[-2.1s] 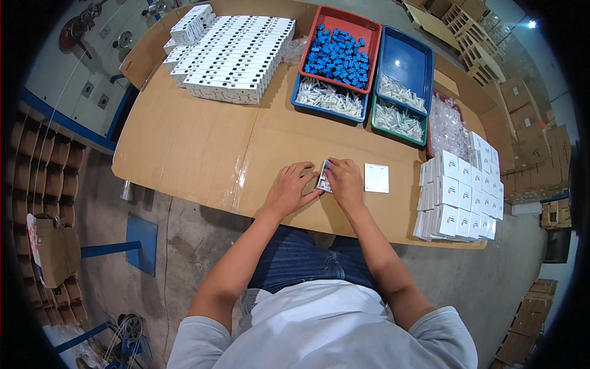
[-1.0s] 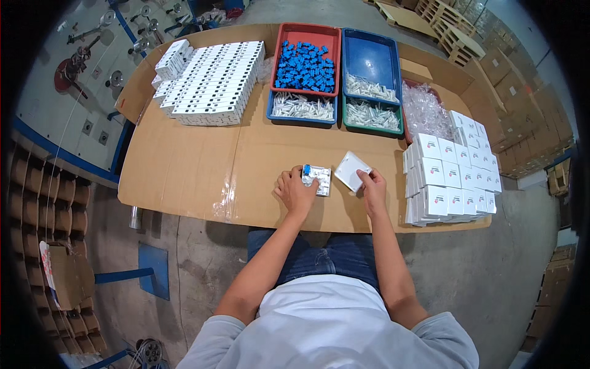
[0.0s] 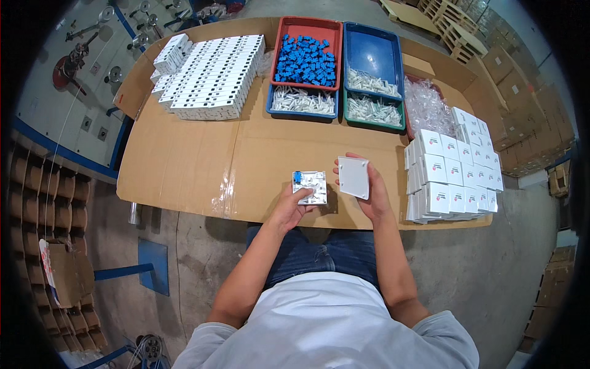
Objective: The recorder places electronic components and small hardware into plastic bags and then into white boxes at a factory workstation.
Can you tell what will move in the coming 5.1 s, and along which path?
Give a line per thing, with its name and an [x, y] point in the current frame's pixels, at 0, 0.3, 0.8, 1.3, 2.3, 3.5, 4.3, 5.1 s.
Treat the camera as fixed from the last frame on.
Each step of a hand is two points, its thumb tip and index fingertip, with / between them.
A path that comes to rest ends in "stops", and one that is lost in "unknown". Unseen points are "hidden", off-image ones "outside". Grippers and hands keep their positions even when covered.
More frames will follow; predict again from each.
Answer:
white plastic socket box base: [310, 187] [309, 190] [304, 192] [304, 194] [335, 199] [318, 122] [208, 34] hidden
white square box cover: [353, 177] [329, 183] [314, 192] [314, 192] [330, 203] hidden hidden hidden
left hand: [311, 189]/[312, 180] [301, 178]/[313, 167] [297, 177]/[318, 175] [296, 176]/[318, 175] [337, 206]/[333, 191] [230, 176]/[225, 171] [240, 183]/[225, 176] [245, 189]/[229, 178]
right hand: [369, 162]/[346, 154] [319, 198]/[322, 170] [313, 212]/[307, 181] [310, 215]/[307, 180] [364, 166]/[343, 187] [319, 128]/[323, 126] [213, 30]/[219, 26] [209, 34]/[213, 33]

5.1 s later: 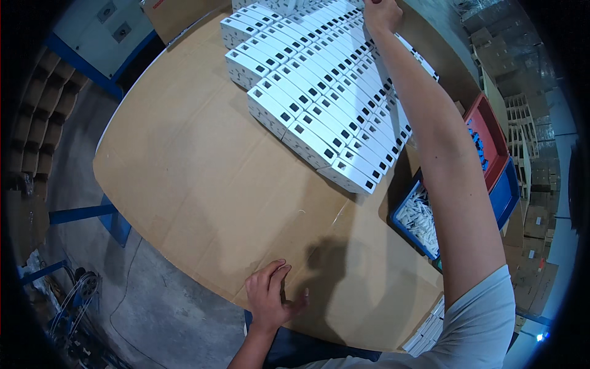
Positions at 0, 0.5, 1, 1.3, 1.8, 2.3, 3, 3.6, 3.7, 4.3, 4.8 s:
white plastic socket box base: hidden hidden hidden hidden hidden hidden [461, 349] [398, 363] [392, 358] [384, 362] [388, 364]
white square box cover: hidden hidden hidden hidden [482, 303] [480, 288] [462, 353] [405, 360] [400, 355] [389, 362] [390, 365]
left hand: [300, 289]/[288, 269] [306, 286]/[292, 266] [299, 267]/[292, 255] [284, 251]/[277, 242] [266, 237]/[261, 229] [271, 239]/[265, 235] [382, 319]/[393, 299] [409, 366]/[415, 338] [407, 353]/[408, 341] [397, 357]/[393, 343] [393, 358]/[396, 345]
right hand: [370, 0]/[376, 3] [392, 20]/[400, 23] [339, 345]/[339, 339] [372, 359]/[372, 352] [482, 301]/[486, 301] [477, 287]/[482, 287] [444, 362]/[469, 353] outside outside outside/[399, 357] outside/[401, 357]

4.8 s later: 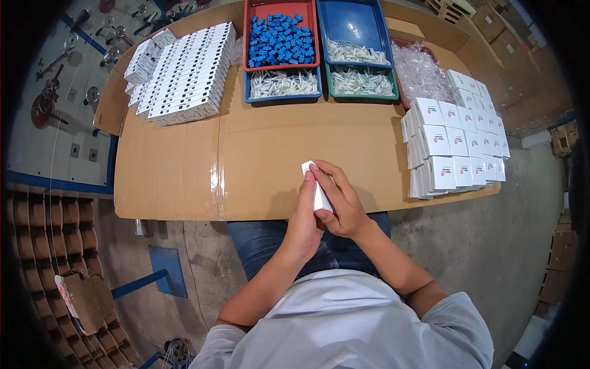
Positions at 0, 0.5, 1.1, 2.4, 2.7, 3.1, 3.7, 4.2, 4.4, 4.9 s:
white plastic socket box base: [315, 187] [318, 189] [313, 186] [286, 184] [292, 170] [301, 159] stops
white square box cover: [323, 189] [327, 192] [322, 184] [363, 158] [339, 160] [343, 157] stops
small clear plastic bag: hidden hidden hidden hidden hidden hidden hidden hidden [447, 50] [405, 133]
left hand: [305, 175]/[324, 171] [309, 176]/[327, 174] [306, 182]/[300, 152] [268, 177]/[289, 168] [282, 170]/[272, 160] [315, 175]/[280, 148] [312, 177]/[283, 151] [309, 178]/[282, 153] [309, 176]/[283, 153] [378, 158]/[374, 141]
right hand: [313, 214]/[313, 169] [326, 211]/[319, 170] [316, 205]/[316, 159] [381, 155]/[367, 138] [343, 165]/[353, 152] [343, 175]/[354, 158] [428, 96]/[426, 89] [427, 68]/[426, 63] [445, 51]/[448, 47] [416, 137]/[426, 110]

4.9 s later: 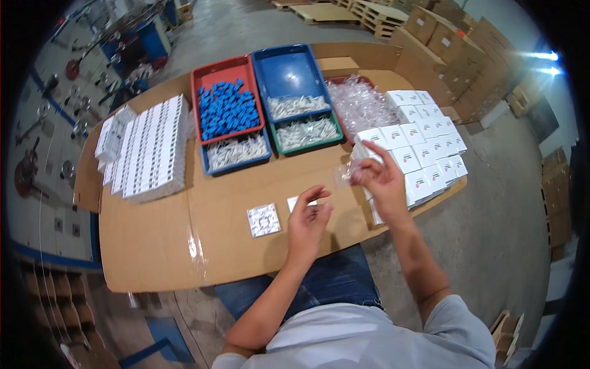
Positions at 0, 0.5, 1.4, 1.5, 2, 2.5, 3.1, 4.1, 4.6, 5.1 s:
small clear plastic bag: [347, 174] [317, 215] [295, 220] [294, 219] [297, 216] [293, 226] [294, 231] [276, 243] stops
left hand: [327, 204]/[321, 189] [304, 217]/[307, 215] [288, 222]/[292, 217] [288, 224]/[292, 218] [290, 224]/[295, 221] [277, 224]/[284, 220] [285, 229]/[289, 226] [282, 242]/[272, 234] [286, 242]/[275, 234] [281, 238]/[268, 230]
right hand: [357, 175]/[362, 146] [331, 209]/[328, 206] [299, 229]/[297, 218] [299, 228]/[298, 219] [309, 216]/[306, 211] [302, 224]/[304, 218] [302, 227]/[298, 226] [317, 128]/[319, 127] [306, 108]/[304, 107] [306, 102]/[306, 103]

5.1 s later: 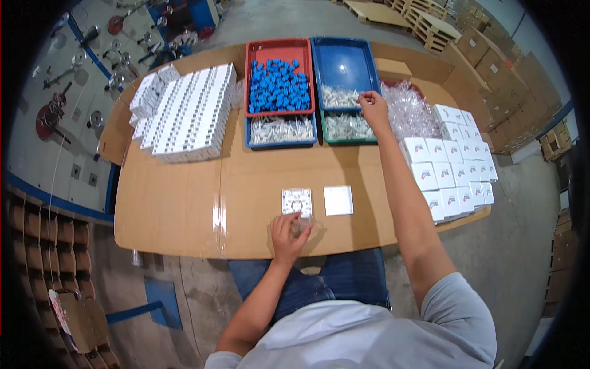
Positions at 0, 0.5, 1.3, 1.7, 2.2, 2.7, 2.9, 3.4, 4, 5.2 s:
small clear plastic bag: [301, 227] [300, 225] [301, 225] [299, 224] [298, 221] [292, 222] [288, 220] [290, 223] [292, 221] [287, 229]
white wall plug with screw: [360, 98] [306, 218] hidden hidden hidden hidden hidden hidden hidden hidden
white wall plug with screw: hidden hidden hidden [340, 126] [313, 203] hidden hidden hidden hidden hidden
left hand: [310, 224]/[299, 213] [310, 224]/[299, 212] [311, 221]/[301, 212] [309, 221]/[299, 212] [309, 219]/[297, 209] [280, 214]/[291, 207] [270, 209]/[289, 203] [278, 212]/[297, 213] [280, 212]/[299, 210] [274, 222]/[292, 219]
right hand: [359, 96]/[359, 98] [315, 218]/[312, 213] [345, 131]/[340, 128] [340, 128]/[340, 126] [319, 201]/[318, 198] [322, 197]/[322, 197] [319, 193]/[320, 192] [303, 128]/[304, 126] [301, 122]/[299, 122] [334, 149]/[333, 146]

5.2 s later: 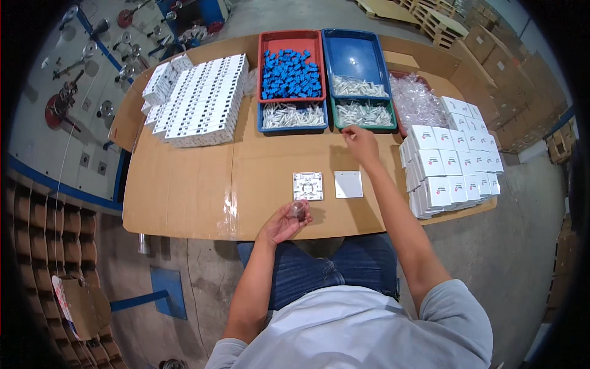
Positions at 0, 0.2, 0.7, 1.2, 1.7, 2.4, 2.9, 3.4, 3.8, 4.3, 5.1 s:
small clear plastic bag: [298, 211] [297, 205] [298, 204] [297, 201] [296, 203] [293, 212] [294, 207] [296, 206] [296, 203] [295, 204] [300, 199]
white wall plug with screw: hidden hidden [352, 114] [352, 114] [296, 196] hidden hidden hidden hidden hidden hidden
white wall plug with screw: hidden hidden hidden hidden hidden hidden hidden [354, 84] [339, 130] [295, 198] hidden
right hand: [345, 134]/[344, 132] [355, 118]/[353, 115] [351, 117]/[351, 115] [350, 113]/[352, 110] [300, 193]/[301, 189] [319, 168]/[321, 169] [357, 88]/[359, 84] [353, 85]/[357, 84] [340, 132]/[343, 127] [301, 197]/[300, 194] [316, 192]/[315, 187]

